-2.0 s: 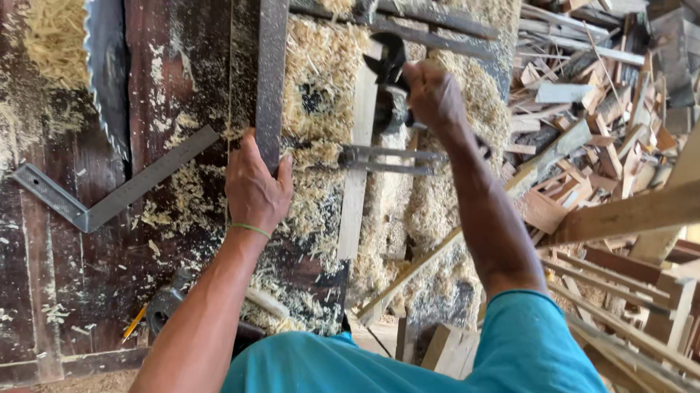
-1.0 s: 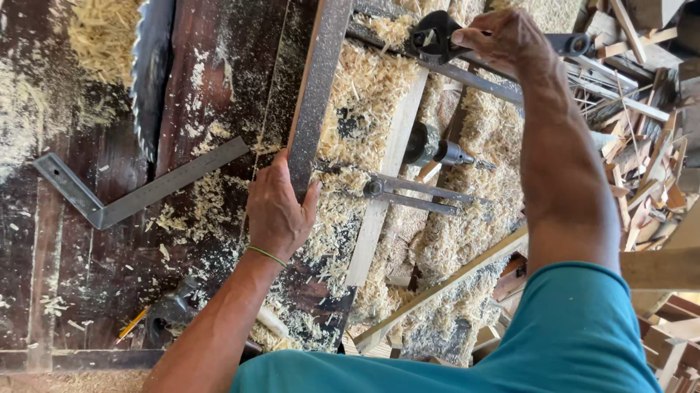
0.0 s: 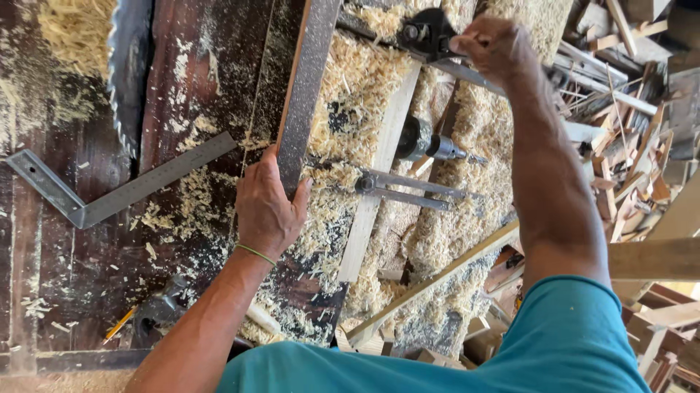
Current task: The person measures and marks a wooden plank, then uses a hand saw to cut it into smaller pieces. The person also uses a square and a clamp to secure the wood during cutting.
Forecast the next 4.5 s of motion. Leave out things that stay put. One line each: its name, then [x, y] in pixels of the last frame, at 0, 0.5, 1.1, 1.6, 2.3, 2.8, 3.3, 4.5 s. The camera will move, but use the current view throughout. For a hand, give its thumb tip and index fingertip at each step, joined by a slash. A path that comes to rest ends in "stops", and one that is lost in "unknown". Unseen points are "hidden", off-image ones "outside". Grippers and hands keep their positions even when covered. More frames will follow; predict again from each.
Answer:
black adjustable wrench: [479, 51] [388, 105] [445, 109] [470, 70] [432, 107] [417, 224] [397, 246] [251, 336]
metal try square: [115, 201] [115, 201] [115, 201] [115, 201] [115, 201] [115, 201] [115, 201] [119, 270]
left hand: [306, 180]/[272, 147] [308, 176]/[273, 144] [303, 173]/[271, 140] [297, 176]/[262, 144] [302, 167]/[268, 135] [291, 155]/[260, 128] [289, 149]/[259, 125] [122, 290]/[102, 246]
right hand: [457, 42]/[462, 44] [400, 78]/[391, 81] [442, 77]/[434, 102] [425, 51]/[442, 86] [397, 107]/[392, 125] [387, 186]/[393, 201] [365, 197]/[379, 213] [255, 307]/[273, 305]

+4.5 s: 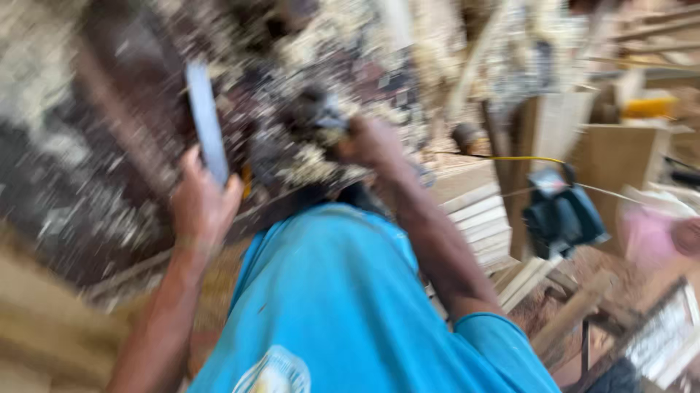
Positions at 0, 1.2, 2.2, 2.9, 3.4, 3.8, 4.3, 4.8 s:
black adjustable wrench: [341, 126] [493, 70] [522, 78] [515, 103] stops
metal try square: [210, 142] [293, 210] hidden [522, 54] stops
yellow pencil: [246, 182] [289, 197] hidden hidden hidden hidden hidden hidden
claw hammer: [264, 150] [264, 150] [264, 150] [272, 157] [352, 134] [461, 126] [571, 107] [564, 144]
left hand: [232, 179]/[192, 151] [285, 202]/[286, 195] [378, 139]/[373, 139] [264, 134]/[256, 164] [295, 137]/[298, 134] [255, 41]/[239, 8] [329, 156]/[326, 134] [328, 158]/[326, 136]
right hand: [340, 145]/[354, 138] [479, 83]/[492, 78] [508, 105]/[507, 103] [395, 132]/[399, 110] [357, 158]/[358, 146] [437, 152]/[438, 151] [547, 117]/[567, 114] [538, 109]/[557, 104]

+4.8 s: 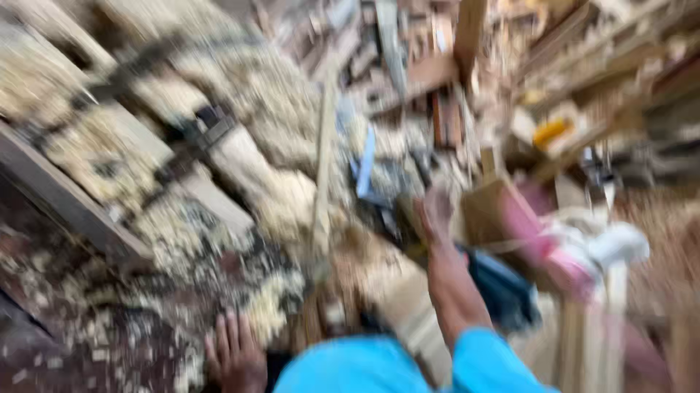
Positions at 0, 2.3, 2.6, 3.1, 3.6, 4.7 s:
yellow pencil: hidden hidden [390, 276] [420, 254] [449, 234] hidden
left hand: [248, 338]/[241, 318] [335, 334]/[320, 306] [300, 383]/[295, 376] outside/[293, 390] outside outside
right hand: [422, 200]/[435, 188] [372, 291]/[369, 285] [391, 282]/[385, 267] [465, 211]/[464, 210] [353, 306]/[347, 308] [169, 392]/[171, 386]

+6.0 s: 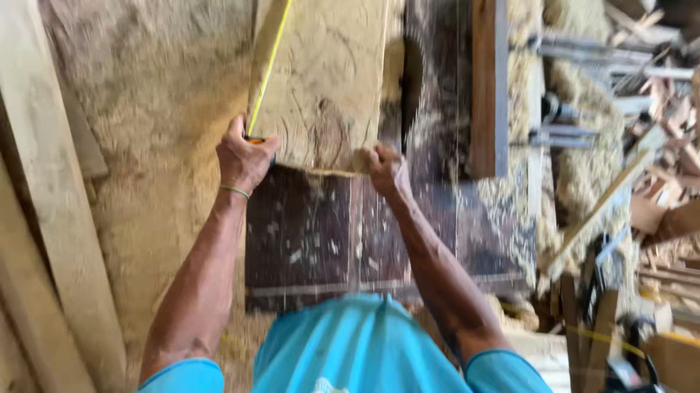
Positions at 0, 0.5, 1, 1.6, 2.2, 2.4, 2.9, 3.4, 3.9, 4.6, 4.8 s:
black and orange tape measure: [256, 142] [301, 313] [321, 353] [291, 347] outside [211, 378] [269, 323] hidden hidden hidden hidden
wide wooden plank: [319, 76] [351, 214] [379, 265] [371, 211] [324, 222] [309, 234] [374, 269] stops
long thin wooden stick: [596, 213] [596, 213] [596, 213] [596, 213] [596, 213] [596, 213] [596, 213] [596, 213] [570, 263] [580, 254] [580, 254]
left hand: [272, 134]/[253, 118] [312, 291]/[284, 265] [322, 324]/[301, 311] [299, 302]/[290, 295] [237, 339]/[228, 330] [227, 304]/[208, 295] [300, 276]/[285, 258] [348, 279]/[337, 258] [389, 258]/[382, 236] [537, 270]/[548, 250] [529, 259]/[528, 246]
right hand: [369, 148]/[369, 158] [403, 265]/[401, 267] [421, 305]/[417, 288] [412, 313]/[405, 286] [385, 350]/[372, 332] [394, 339]/[385, 336] [509, 287]/[489, 286] [511, 282]/[496, 288] [546, 276]/[561, 281] [582, 276]/[597, 277] [587, 304]/[595, 304]

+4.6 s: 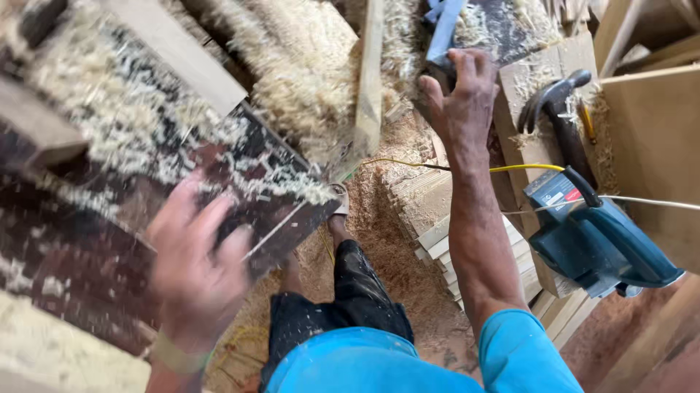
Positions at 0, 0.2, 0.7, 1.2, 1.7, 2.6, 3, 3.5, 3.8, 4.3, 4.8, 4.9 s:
long thin wooden stick: [372, 66] [372, 66] [372, 66] [372, 66] [372, 66] [422, 130] [432, 110] [462, 97] stops
small wooden offcut: hidden hidden hidden hidden hidden hidden hidden hidden [438, 78] [424, 77] [609, 137] hidden
left hand: [232, 218]/[211, 181] [317, 132]/[313, 105] [271, 261]/[233, 245] [257, 265]/[214, 248] [265, 227]/[236, 212] [265, 220]/[239, 204] stops
right hand: [429, 73]/[451, 55] [450, 119]/[462, 110] [452, 206]/[457, 199] [438, 203]/[442, 197] [391, 138]/[410, 129] [406, 208]/[410, 205] [437, 99]/[436, 95] [422, 100]/[444, 77] [423, 104]/[465, 73] [418, 95]/[433, 96] [580, 150]/[614, 138] [545, 144]/[571, 133]

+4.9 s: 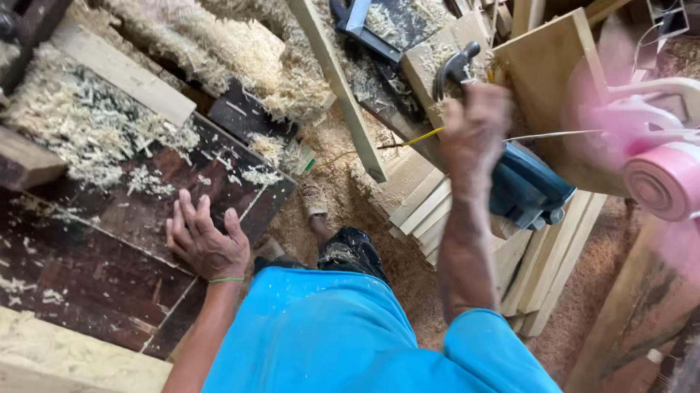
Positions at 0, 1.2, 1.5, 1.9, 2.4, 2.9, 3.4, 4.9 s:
metal try square: [358, 20] [356, 57] [341, 66] stops
long thin wooden stick: [334, 76] [334, 76] [334, 76] [310, 51] [348, 178] [289, 104] [340, 55] [358, 115]
right hand: [453, 105]/[469, 91] [389, 89]/[395, 78] [389, 127]/[394, 124] [355, 133]/[364, 114] [407, 245]/[406, 244] [357, 170]/[362, 179] [357, 70]/[370, 70] unknown

